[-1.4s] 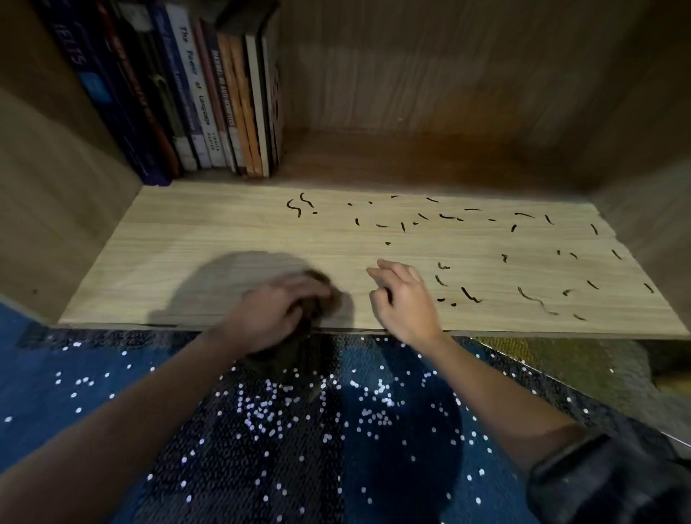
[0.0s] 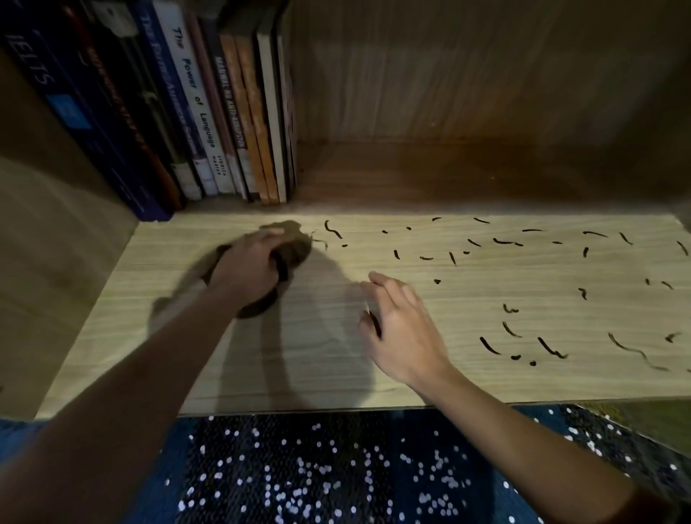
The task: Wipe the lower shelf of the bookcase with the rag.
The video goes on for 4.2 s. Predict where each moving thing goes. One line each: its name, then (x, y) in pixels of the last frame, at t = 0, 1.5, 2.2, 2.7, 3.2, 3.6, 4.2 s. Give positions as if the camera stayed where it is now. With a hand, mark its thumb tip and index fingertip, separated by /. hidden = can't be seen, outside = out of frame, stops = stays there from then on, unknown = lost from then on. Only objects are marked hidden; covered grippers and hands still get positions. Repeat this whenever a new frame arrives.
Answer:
olive-brown rag: (272, 263) (321, 233) (358, 359) (322, 364) (324, 340) (289, 293) (290, 300)
left hand: (270, 258)/(290, 228) (315, 235)/(343, 214) (319, 290)/(339, 264) (255, 378)/(249, 321) (246, 340)/(251, 298) (236, 319)/(240, 282) (208, 328)/(220, 294)
right hand: (359, 310)/(360, 277) (359, 312)/(359, 277) (481, 362)/(448, 324) (290, 388)/(287, 349) (311, 352)/(294, 319) (264, 292)/(254, 270) (272, 309)/(253, 299)

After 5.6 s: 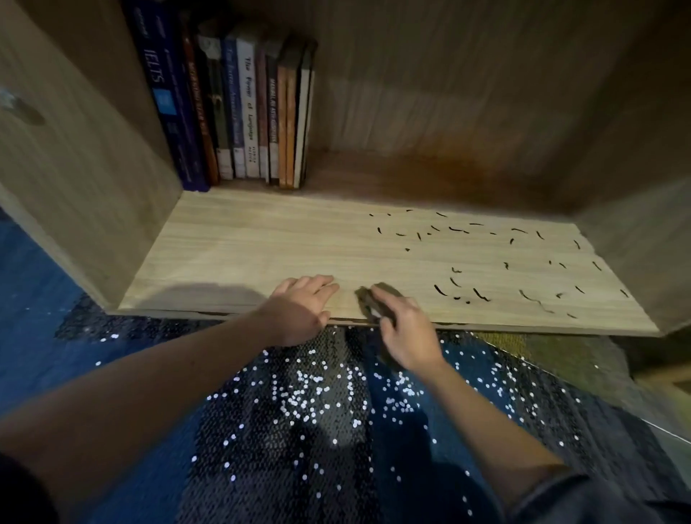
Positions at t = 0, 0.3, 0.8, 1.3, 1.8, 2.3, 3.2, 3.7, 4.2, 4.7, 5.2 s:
olive-brown rag: (378, 304) (415, 315) (463, 315) (450, 309) (444, 301) (449, 292) (474, 319) (490, 302) (484, 309) (474, 297) (460, 298)
left hand: (333, 308)/(341, 275) (381, 292)/(390, 263) (422, 312)/(412, 269) (425, 318)/(410, 269) (426, 316)/(410, 266) (426, 316)/(410, 267) (427, 316)/(411, 267) (448, 308)/(419, 265) (450, 314)/(418, 263) stops
right hand: (387, 317)/(374, 285) (423, 333)/(408, 302) (471, 331)/(460, 298) (451, 324)/(442, 296) (452, 310)/(438, 281) (450, 294)/(433, 270) (483, 336)/(466, 306) (501, 297)/(488, 278) (492, 319)/(478, 295) (487, 289)/(472, 275) (467, 297)/(455, 280)

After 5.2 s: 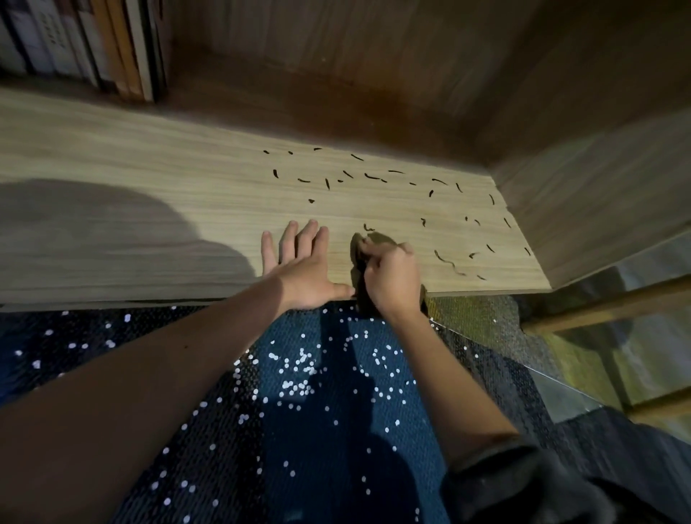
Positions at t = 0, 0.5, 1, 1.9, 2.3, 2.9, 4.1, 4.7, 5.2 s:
olive-brown rag: (371, 261) (386, 266) (381, 251) (297, 329) (285, 323) (334, 245) (340, 230) (344, 196) (334, 189)
left hand: (353, 285)/(322, 221) (354, 286)/(322, 220) (353, 285)/(321, 221) (250, 241)/(260, 210) (233, 259)/(261, 236) (290, 235)/(249, 178) (298, 258)/(247, 182) stops
right hand: (379, 261)/(366, 240) (398, 259)/(386, 243) (383, 234)/(369, 218) (302, 289)/(277, 282) (292, 294)/(277, 274) (322, 244)/(349, 211) (350, 246)/(336, 213) (353, 208)/(339, 178) (334, 199)/(324, 169)

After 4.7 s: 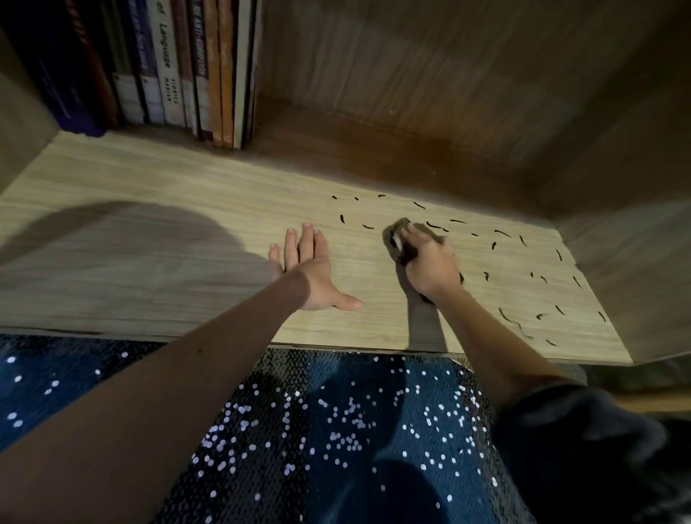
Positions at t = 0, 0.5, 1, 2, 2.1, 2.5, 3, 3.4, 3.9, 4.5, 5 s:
olive-brown rag: (406, 244) (396, 237) (391, 260) (384, 235) (372, 240) (372, 257) (377, 249) (389, 253) (393, 250) (375, 226) (361, 237)
left hand: (359, 307)/(316, 228) (359, 307)/(316, 228) (360, 307)/(317, 228) (360, 306)/(317, 227) (360, 306)/(317, 228) (359, 307)/(318, 228) (359, 306)/(317, 228) (359, 305)/(320, 228) (340, 259)/(314, 213) (344, 284)/(312, 208) (344, 282)/(312, 208)
right hand: (415, 257)/(402, 225) (396, 246)/(388, 216) (402, 275)/(385, 242) (392, 244)/(380, 216) (377, 253)/(361, 223) (386, 269)/(361, 240) (391, 261)/(368, 231) (397, 267)/(379, 235) (401, 262)/(387, 231) (376, 223)/(357, 212) (360, 246)/(343, 218)

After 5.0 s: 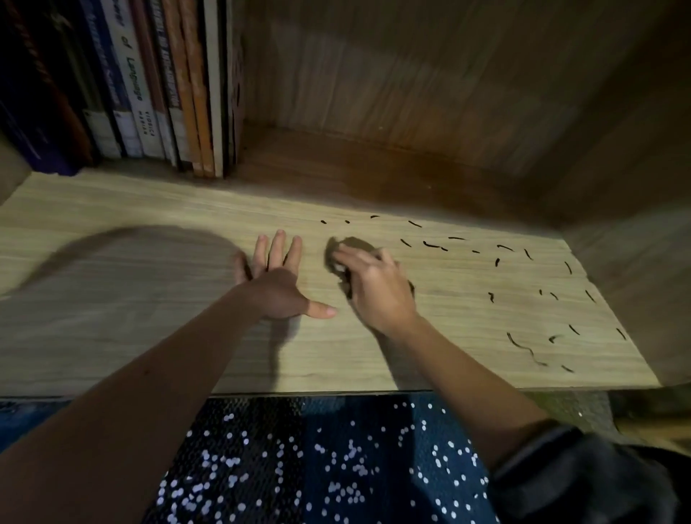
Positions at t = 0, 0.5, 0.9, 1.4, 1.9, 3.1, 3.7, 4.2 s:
olive-brown rag: (352, 264) (351, 245) (336, 233) (297, 337) (301, 343) (314, 208) (441, 324) (464, 359)
left hand: (335, 315)/(299, 236) (335, 314)/(286, 232) (338, 313)/(288, 232) (236, 338)/(233, 270) (138, 467)/(139, 380) (288, 341)/(248, 253) (334, 324)/(308, 263) (377, 372)/(361, 302)
right hand: (352, 274)/(332, 245) (356, 258)/(332, 234) (336, 241)/(313, 219) (296, 358)/(264, 320) (291, 357)/(274, 309) (310, 204)/(298, 193) (441, 322)/(429, 294) (472, 375)/(455, 336)

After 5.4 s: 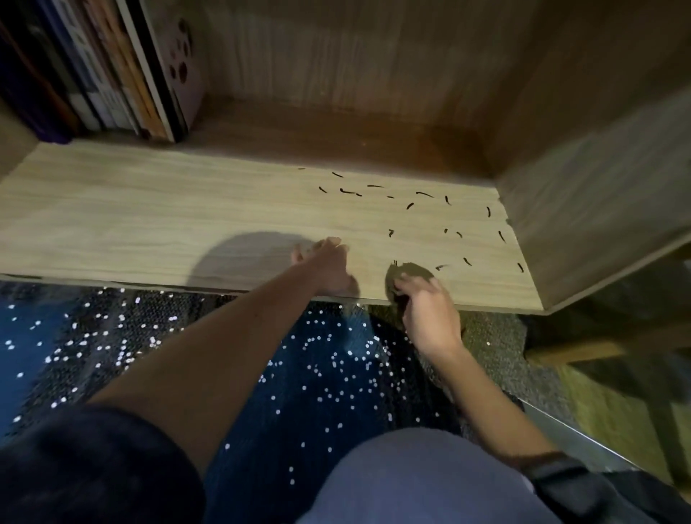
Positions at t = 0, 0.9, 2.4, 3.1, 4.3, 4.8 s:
olive-brown rag: (408, 287) (403, 264) (402, 274) (374, 277) (389, 235) (375, 243)
left hand: (349, 279)/(347, 245) (372, 280)/(361, 240) (383, 281)/(370, 236) (350, 250)/(355, 230) (386, 250)/(406, 222) (371, 258)/(392, 231)
right hand: (418, 306)/(399, 273) (406, 270)/(394, 251) (407, 286)/(392, 262) (369, 254)/(359, 231) (434, 293)/(462, 280) (435, 292)/(459, 280)

